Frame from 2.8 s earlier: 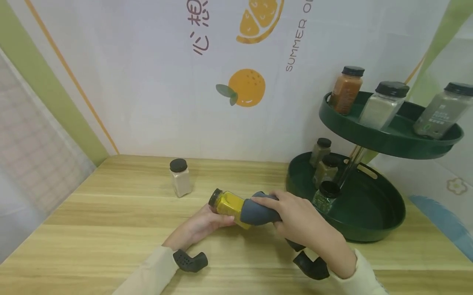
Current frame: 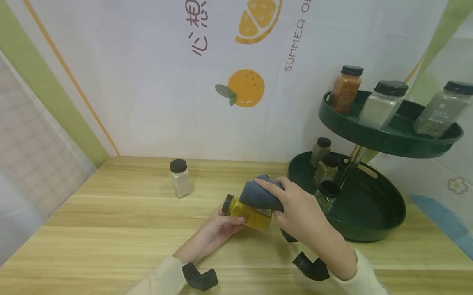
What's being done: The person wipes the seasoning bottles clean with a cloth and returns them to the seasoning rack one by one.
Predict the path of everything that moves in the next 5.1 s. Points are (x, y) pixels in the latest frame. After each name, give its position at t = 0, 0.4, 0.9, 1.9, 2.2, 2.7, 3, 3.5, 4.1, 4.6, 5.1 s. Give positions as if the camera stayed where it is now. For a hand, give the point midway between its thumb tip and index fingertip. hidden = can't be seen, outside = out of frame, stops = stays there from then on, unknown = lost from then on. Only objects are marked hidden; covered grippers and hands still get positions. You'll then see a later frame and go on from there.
yellow seasoning bottle with black cap: (247, 214) (251, 223) (239, 205) (236, 202) (230, 198) (237, 197) (251, 214) (242, 205) (245, 217) (257, 227) (247, 218)
folded blue-gray cloth: (264, 196) (261, 208) (279, 201) (261, 213) (274, 207) (270, 192) (271, 191) (267, 190) (264, 194) (268, 200) (266, 196)
left hand: (240, 209) (240, 211) (234, 203) (228, 195) (219, 193) (229, 198) (240, 214) (232, 205) (252, 218) (260, 225) (251, 214)
right hand: (261, 196) (257, 208) (280, 201) (262, 212) (271, 207) (268, 191) (268, 190) (266, 189) (261, 193) (266, 200) (266, 197)

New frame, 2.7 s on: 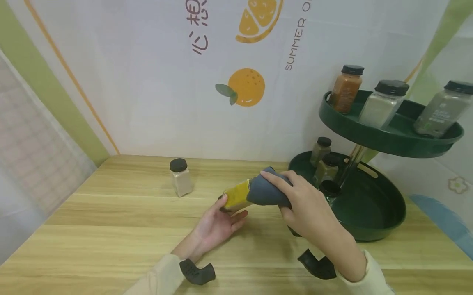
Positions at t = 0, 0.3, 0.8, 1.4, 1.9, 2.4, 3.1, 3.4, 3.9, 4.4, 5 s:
yellow seasoning bottle with black cap: (237, 197) (251, 214) (242, 205) (245, 216) (257, 226) (247, 218) (249, 224) stops
folded blue-gray cloth: (271, 191) (271, 191) (267, 189) (264, 193) (268, 200) (266, 196) (261, 200) (264, 199) (266, 200) (274, 190) (272, 201)
left hand: (229, 198) (241, 214) (232, 204) (252, 217) (260, 225) (252, 213) (253, 222) (253, 221) (251, 222) stops
right hand: (268, 190) (268, 190) (267, 189) (262, 193) (266, 199) (266, 196) (261, 198) (263, 197) (265, 200) (273, 193) (272, 201)

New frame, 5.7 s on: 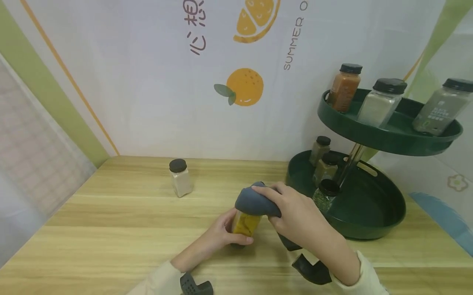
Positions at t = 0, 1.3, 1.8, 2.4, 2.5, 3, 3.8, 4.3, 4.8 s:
yellow seasoning bottle with black cap: (245, 224) (246, 223) (235, 210) (247, 225) (246, 225) (242, 215) (251, 217) (243, 207) (253, 224)
folded blue-gray cloth: (259, 202) (262, 202) (271, 194) (258, 205) (258, 204) (273, 201) (269, 196) (281, 191) (271, 200)
left hand: (250, 224) (250, 223) (236, 207) (251, 221) (251, 222) (247, 216) (248, 221) (240, 214) (250, 226)
right hand: (259, 203) (260, 203) (271, 195) (256, 203) (256, 204) (271, 201) (266, 196) (280, 191) (270, 197)

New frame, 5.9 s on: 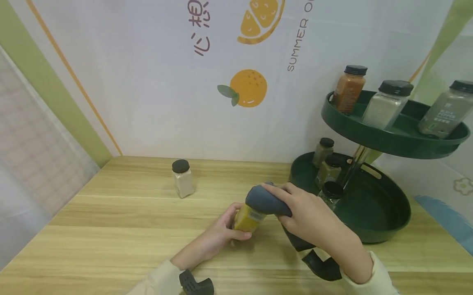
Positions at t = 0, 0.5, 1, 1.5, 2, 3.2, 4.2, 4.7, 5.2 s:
yellow seasoning bottle with black cap: (248, 219) (243, 210) (248, 221) (240, 209) (247, 218) (235, 208) (229, 207) (228, 204) (224, 198)
folded blue-gray cloth: (270, 202) (283, 199) (267, 203) (280, 206) (268, 200) (271, 197) (276, 231) stops
left hand: (247, 222) (243, 218) (249, 221) (240, 210) (245, 220) (229, 208) (219, 196) (220, 196) (216, 193)
right hand: (268, 202) (282, 198) (266, 203) (280, 203) (270, 200) (268, 199) (279, 200) (337, 216) (335, 223)

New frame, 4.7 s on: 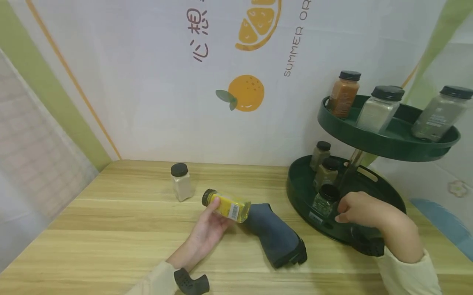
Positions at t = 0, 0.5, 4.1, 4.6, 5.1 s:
yellow seasoning bottle with black cap: (226, 206) (222, 200) (332, 193) stops
folded blue-gray cloth: (274, 235) (274, 235) (274, 235) (274, 235) (264, 223)
left hand: (219, 199) (214, 196) (302, 184) (191, 153) (182, 181)

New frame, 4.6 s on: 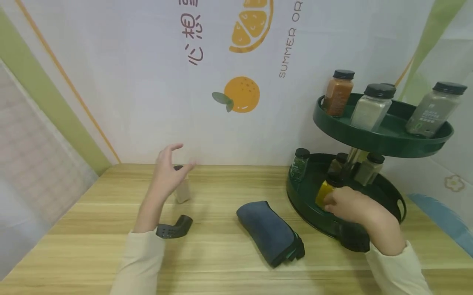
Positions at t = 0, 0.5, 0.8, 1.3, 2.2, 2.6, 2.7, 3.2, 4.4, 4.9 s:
folded blue-gray cloth: (271, 233) (262, 223) (261, 222) (268, 207) (253, 205) (263, 202) (269, 201) (250, 209) (251, 215) (267, 215)
small beige seasoning bottle with black cap: (182, 187) (181, 184) (180, 184) (203, 198) (240, 225) (240, 224) (241, 223) (239, 228) (237, 227) (242, 223)
left hand: (188, 155) (180, 183) (181, 183) (205, 197) (245, 219) (246, 225) (246, 225) (246, 221) (247, 224) (247, 229)
right hand: (314, 208) (249, 226) (258, 222) (266, 206) (249, 209) (261, 205) (266, 204) (250, 213) (252, 222) (271, 220)

